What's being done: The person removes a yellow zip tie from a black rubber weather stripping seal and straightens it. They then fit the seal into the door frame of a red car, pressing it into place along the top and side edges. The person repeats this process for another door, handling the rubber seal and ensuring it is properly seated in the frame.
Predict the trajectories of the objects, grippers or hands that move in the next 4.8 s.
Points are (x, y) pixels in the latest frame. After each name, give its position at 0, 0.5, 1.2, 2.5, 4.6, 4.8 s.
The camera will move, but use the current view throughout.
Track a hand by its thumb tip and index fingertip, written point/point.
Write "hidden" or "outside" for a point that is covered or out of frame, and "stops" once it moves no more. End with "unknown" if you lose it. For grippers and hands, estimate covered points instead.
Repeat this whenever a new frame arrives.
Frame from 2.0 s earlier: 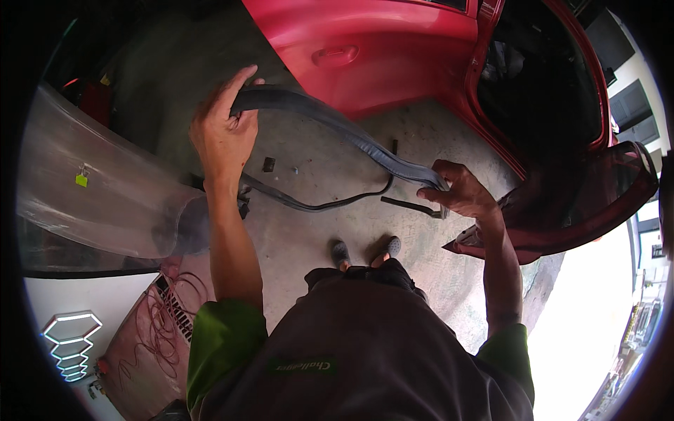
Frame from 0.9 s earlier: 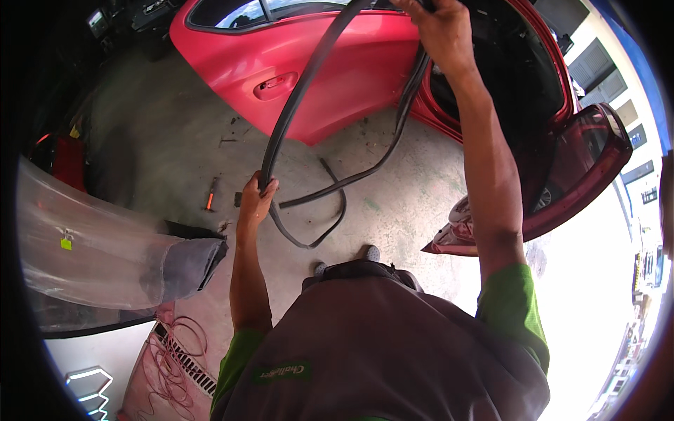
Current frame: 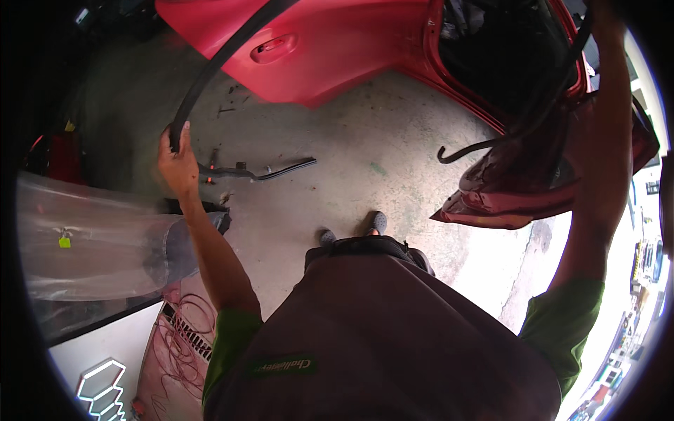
long black rubber door seal: (258, 23) (312, 93) (288, 128) (381, 5) (266, 203) (291, 176)
left hand: (186, 123)/(178, 123) (174, 205)/(168, 199) (62, 131)/(55, 135) (306, 78)/(302, 77) unknown

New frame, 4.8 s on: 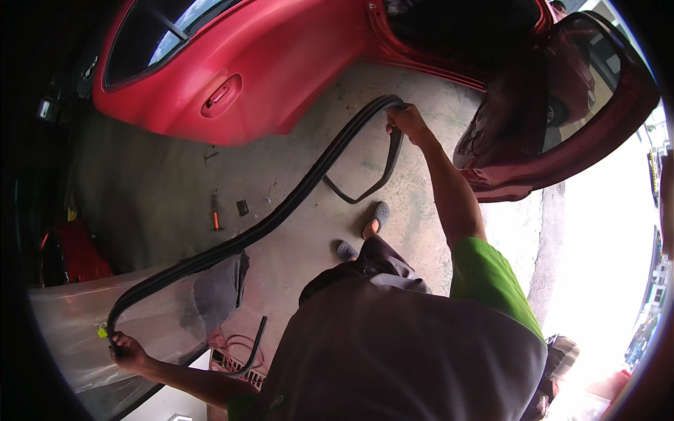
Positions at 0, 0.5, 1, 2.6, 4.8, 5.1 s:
long black rubber door seal: (276, 218) (338, 139) (344, 100) (370, 165) outside outside
left hand: (110, 346)/(105, 329) (214, 275)/(215, 269) (248, 197)/(255, 195) (333, 133)/(308, 99) unknown
right hand: (383, 109)/(385, 117) outside (394, 41)/(401, 40) (336, 124)/(346, 117) (451, 77)/(451, 86) (467, 55)/(467, 64)

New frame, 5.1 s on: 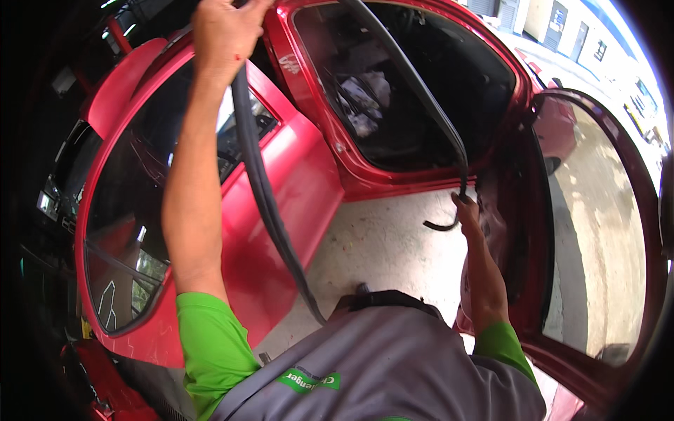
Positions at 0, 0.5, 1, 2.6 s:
long black rubber door seal: (390, 47) (376, 20) (385, 48) (381, 23)
left hand: outside (348, 12)/(339, 4) (293, 22)/(286, 25) (270, 28)/(264, 29)
right hand: (453, 192)/(455, 201) (454, 144)/(453, 155) (462, 92)/(467, 91) (505, 65)/(515, 64)

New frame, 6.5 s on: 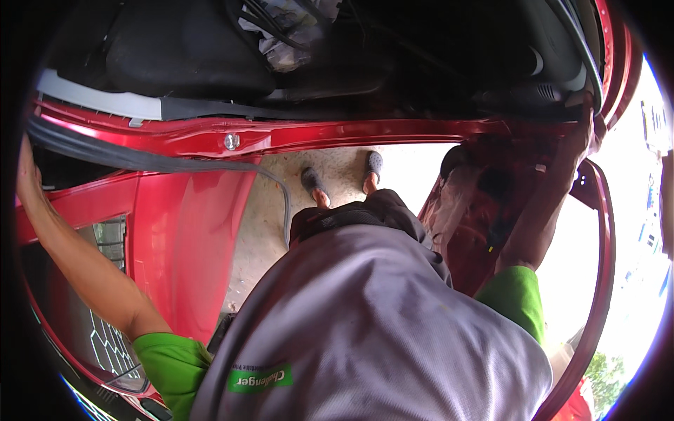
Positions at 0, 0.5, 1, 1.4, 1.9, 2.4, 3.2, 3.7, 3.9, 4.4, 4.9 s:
long black rubber door seal: (100, 155) (92, 155) (80, 150) hidden hidden hidden hidden hidden hidden hidden (297, 5)
right hand: (585, 94)/(582, 99) (579, 95)/(584, 102) (585, 95)/(588, 102) (573, 110)/(578, 106) (523, 86)/(522, 80) outside unknown

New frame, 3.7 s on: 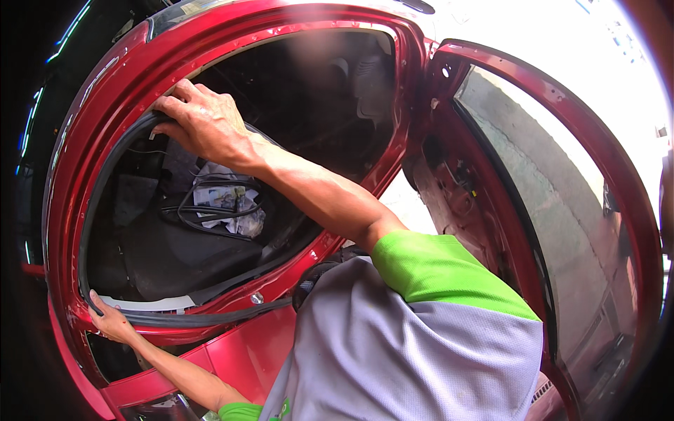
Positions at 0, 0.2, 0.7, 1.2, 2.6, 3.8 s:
long black rubber door seal: (98, 184) (100, 183) (105, 218) (240, 124) (445, 324) (357, 292)
left hand: (91, 290)/(91, 300) (92, 291)/(89, 301) (100, 296)/(98, 294) (247, 272)/(249, 272) outside (394, 417)/(390, 417)
right hand: (161, 136)/(158, 109) (161, 138)/(158, 111) (179, 182)/(163, 152) (193, 222)/(177, 193) (386, 355)/(364, 357) (411, 288)/(413, 274)

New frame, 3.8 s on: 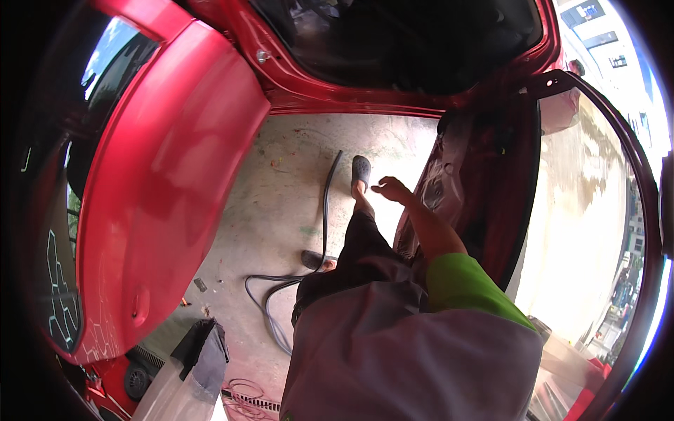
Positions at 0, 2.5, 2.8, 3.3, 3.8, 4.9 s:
coiled black rubber seal with yellow tape label: hidden (435, 66) (420, 84) (394, 100) (278, 167) (206, 330)
left hand: (242, 300)/(237, 296) (398, 66)/(406, 78) (421, 63)/(421, 71) (388, 94)/(396, 88) (285, 133)/(278, 139) (247, 349)/(204, 304)
right hand: (367, 191)/(376, 185) (453, 97)/(460, 94) (400, 145)/(410, 135) (422, 114)/(409, 112) (308, 194)/(301, 163) (231, 323)/(216, 321)

